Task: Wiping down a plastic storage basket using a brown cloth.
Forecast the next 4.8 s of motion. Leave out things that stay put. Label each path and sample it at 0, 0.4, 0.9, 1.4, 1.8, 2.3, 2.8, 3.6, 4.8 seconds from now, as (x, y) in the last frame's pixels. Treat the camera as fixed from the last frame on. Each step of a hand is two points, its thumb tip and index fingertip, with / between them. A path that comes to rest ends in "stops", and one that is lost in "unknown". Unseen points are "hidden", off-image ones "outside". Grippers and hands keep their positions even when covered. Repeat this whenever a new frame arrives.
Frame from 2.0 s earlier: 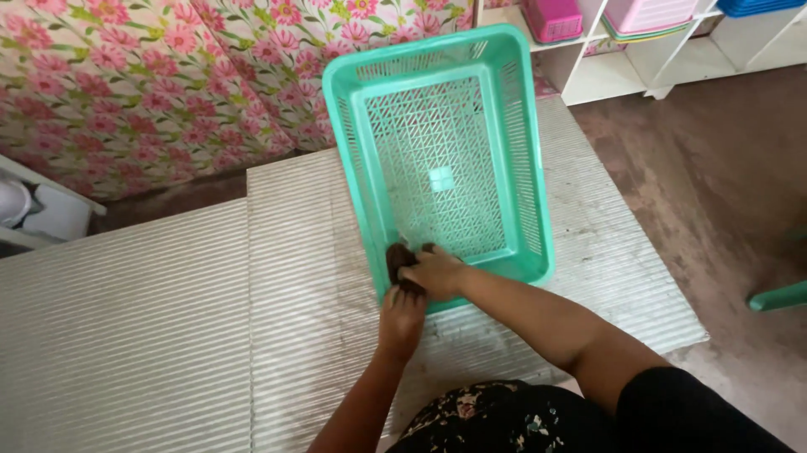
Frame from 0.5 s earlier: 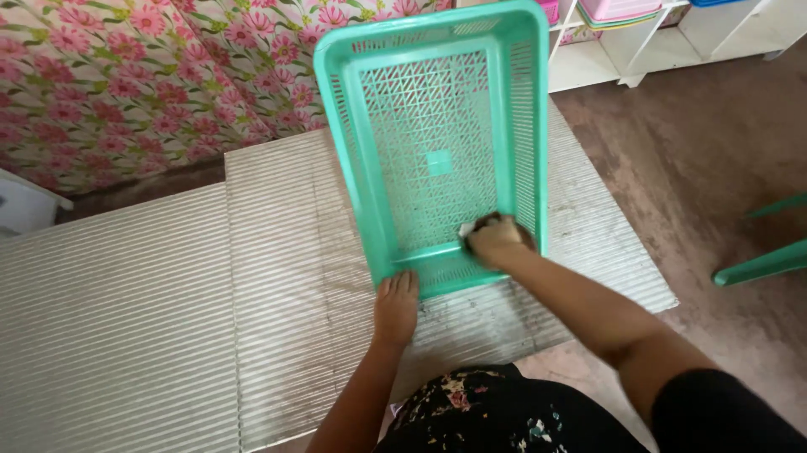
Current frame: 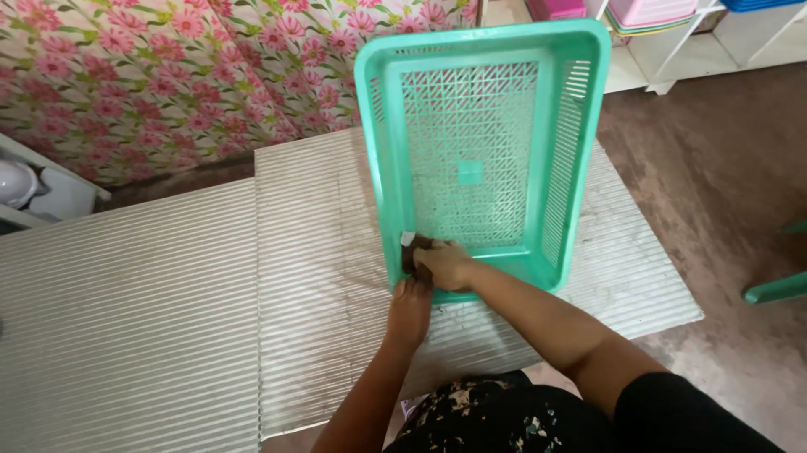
green plastic basket: (474, 164) (470, 161) (467, 155) (476, 164) (460, 205) (446, 201) (479, 193) (476, 194) (479, 202)
brown cloth: (420, 254) (434, 253) (475, 243) (533, 240) (474, 293) (477, 216) (458, 254) (415, 263) (534, 260)
left hand: (426, 293)/(431, 279) (427, 292)/(430, 284) (447, 281)/(442, 277) (441, 273)/(444, 283) (374, 259)/(375, 267) (483, 315)/(467, 301) (413, 291)/(414, 289) (411, 292)/(412, 291) (432, 282)/(433, 292)
right hand: (437, 277)/(422, 267) (436, 271)/(428, 269) (464, 264)/(467, 258) (524, 269)/(518, 259) (461, 290)/(454, 291) (484, 219)/(480, 211) (468, 261)/(464, 242) (436, 276)/(412, 271) (530, 258)/(530, 257)

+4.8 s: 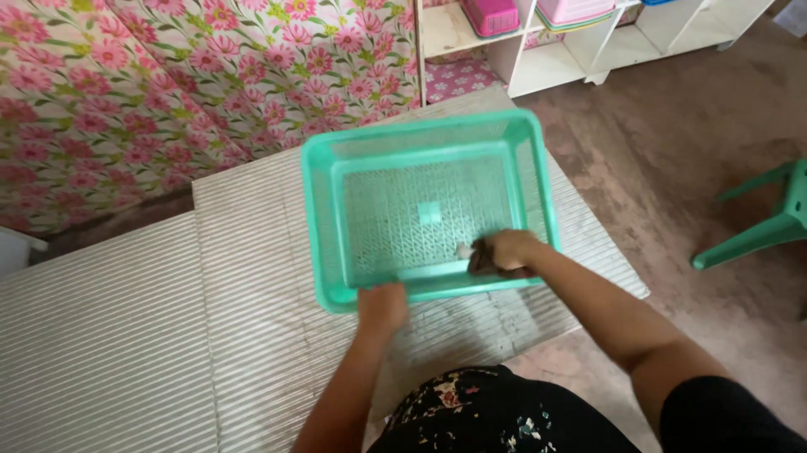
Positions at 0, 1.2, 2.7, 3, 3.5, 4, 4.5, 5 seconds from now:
green plastic basket: (430, 209) (401, 208) (374, 171) (371, 167) (387, 193) (376, 187) stops
brown cloth: (489, 259) (411, 277) (427, 239) (428, 238) (465, 269) (472, 267) (406, 258) (379, 282)
left hand: (394, 294)/(397, 303) (365, 312)/(368, 324) (368, 302)/(367, 280) (405, 318)/(388, 272) (411, 309)/(395, 276) (403, 308)/(399, 278) (401, 307)/(396, 285) (348, 322)/(320, 314)
right hand: (485, 257)/(486, 256) (422, 281)/(411, 278) (443, 253)/(432, 240) (432, 260)/(431, 241) (468, 292)/(467, 279) (470, 287)/(471, 276) (415, 266)/(407, 248) (382, 311)/(367, 297)

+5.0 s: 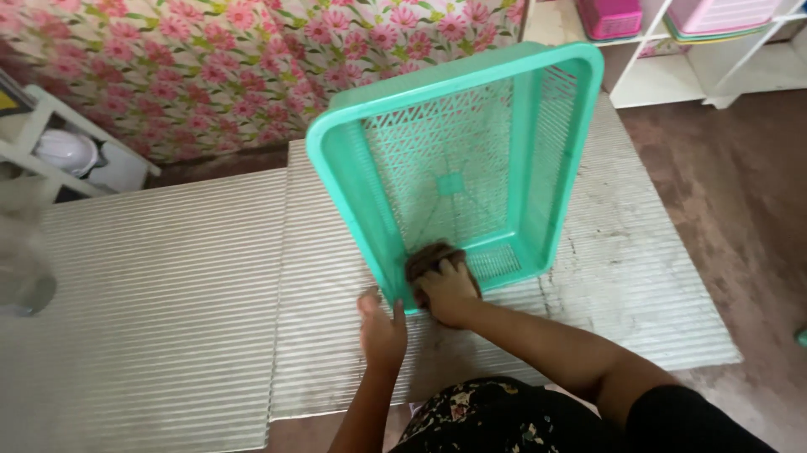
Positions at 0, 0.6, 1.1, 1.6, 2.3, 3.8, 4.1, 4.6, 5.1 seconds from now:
green plastic basket: (453, 179) (465, 181) (465, 180) (462, 183) (404, 167) (512, 213) (510, 213) (510, 212) (512, 220)
brown cloth: (435, 271) (426, 288) (430, 295) (430, 290) (428, 285) (439, 291) (438, 285) (422, 278) (428, 350)
left hand: (398, 301)/(374, 287) (398, 308)/(385, 297) (400, 306)/(385, 294) (411, 303)/(394, 304) (337, 115)/(336, 106) (404, 297)/(384, 280) (404, 298)/(383, 281) (407, 316)/(387, 289) (468, 213)/(468, 187)
right hand: (432, 299)/(421, 283) (410, 322)/(415, 311) (418, 327)/(415, 311) (396, 316)/(408, 279) (406, 318)/(406, 284) (420, 325)/(415, 305) (423, 313)/(418, 296) (410, 314)/(406, 260) (403, 301)/(408, 275)

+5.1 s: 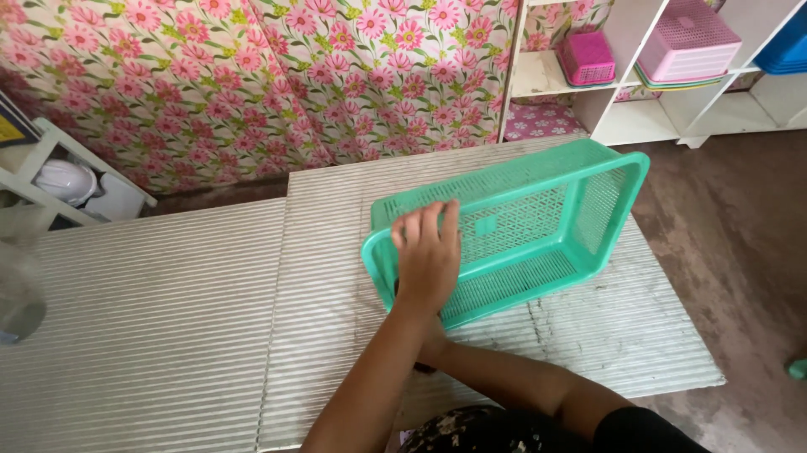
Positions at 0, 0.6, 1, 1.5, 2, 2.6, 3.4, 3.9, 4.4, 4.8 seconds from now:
green plastic basket: (498, 233) (464, 181) (454, 190) (462, 197) (461, 193) (456, 201) (464, 203) stops
brown cloth: (422, 365) (496, 271) (493, 301) (432, 301) (428, 311) (426, 309) (406, 290) (400, 281) (392, 272) (387, 263)
left hand: (456, 224)/(455, 200) (374, 261)/(365, 259) (395, 295)/(384, 280) (398, 311)/(378, 285) (401, 312)/(379, 284) (411, 342)/(410, 305) (419, 352)/(426, 331) (422, 339)/(417, 333) (422, 341)/(421, 329) (424, 342)/(419, 324)
right hand: (397, 317)/(402, 291) (486, 306)/(480, 269) (481, 299)/(473, 273) (409, 309)/(414, 298) (407, 313)/(412, 298) (419, 302)/(404, 270) (400, 257)/(391, 240) (373, 266)/(394, 223) (358, 248)/(376, 216) (338, 227)/(345, 170)

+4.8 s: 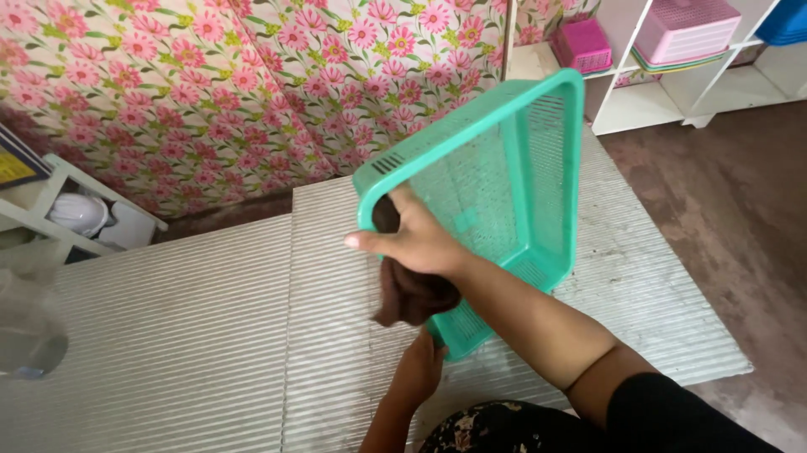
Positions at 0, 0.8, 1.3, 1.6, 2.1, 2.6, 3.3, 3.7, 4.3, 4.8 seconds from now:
green plastic basket: (477, 214) (431, 210) (474, 240) (502, 243) (504, 249) (503, 253) (486, 261) (487, 256) (502, 260) (502, 260)
brown cloth: (407, 277) (422, 266) (511, 281) (489, 296) (472, 332) (430, 293) (479, 322) (551, 307) (504, 340) (480, 309)
left hand: (444, 352)/(438, 334) (316, 285)/(319, 277) (406, 318)/(395, 288) (445, 329)/(428, 304) (450, 336)/(430, 309) (454, 345)/(439, 340) (409, 325)/(412, 326) (447, 354)/(445, 306) (494, 361)/(458, 313) (507, 360)/(470, 333)
right hand: (356, 242)/(359, 184) (378, 271)/(359, 251) (487, 332)/(464, 324) (446, 251)/(451, 242) (441, 300)/(446, 312) (414, 275)/(418, 275) (450, 368)/(441, 350) (549, 372)/(523, 348) (461, 303)/(467, 313) (446, 275)/(454, 288)

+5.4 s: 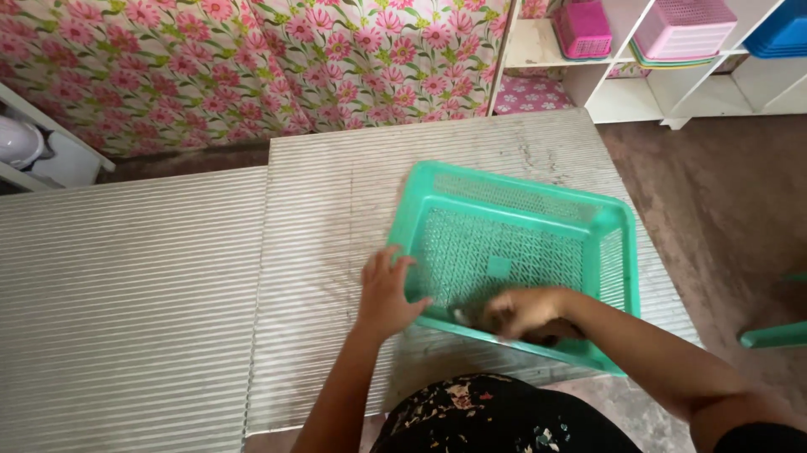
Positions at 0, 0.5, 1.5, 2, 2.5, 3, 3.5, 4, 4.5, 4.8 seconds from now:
green plastic basket: (504, 267) (508, 271) (516, 269) (523, 247) (489, 249) (445, 229) (447, 232) (449, 234) (449, 233) (453, 229)
brown cloth: (523, 325) (491, 310) (435, 270) (443, 287) (439, 312) (468, 296) (435, 293) (438, 291) (484, 273) (569, 241)
left hand: (428, 305)/(413, 265) (419, 338)/(413, 267) (426, 339)/(399, 260) (427, 323)/(386, 263) (396, 306)/(402, 281) (406, 324)/(400, 289) (401, 320)/(378, 271) (398, 320)/(375, 270) (421, 309)/(396, 290) (525, 334)/(511, 285)
right hand: (504, 348)/(502, 332) (457, 359)/(454, 329) (442, 221)/(435, 227) (400, 264)/(426, 265) (407, 333)/(407, 295) (425, 345)/(448, 325) (392, 340)/(393, 305) (396, 334)/(398, 314) (492, 244)/(499, 213) (621, 216)/(617, 201)

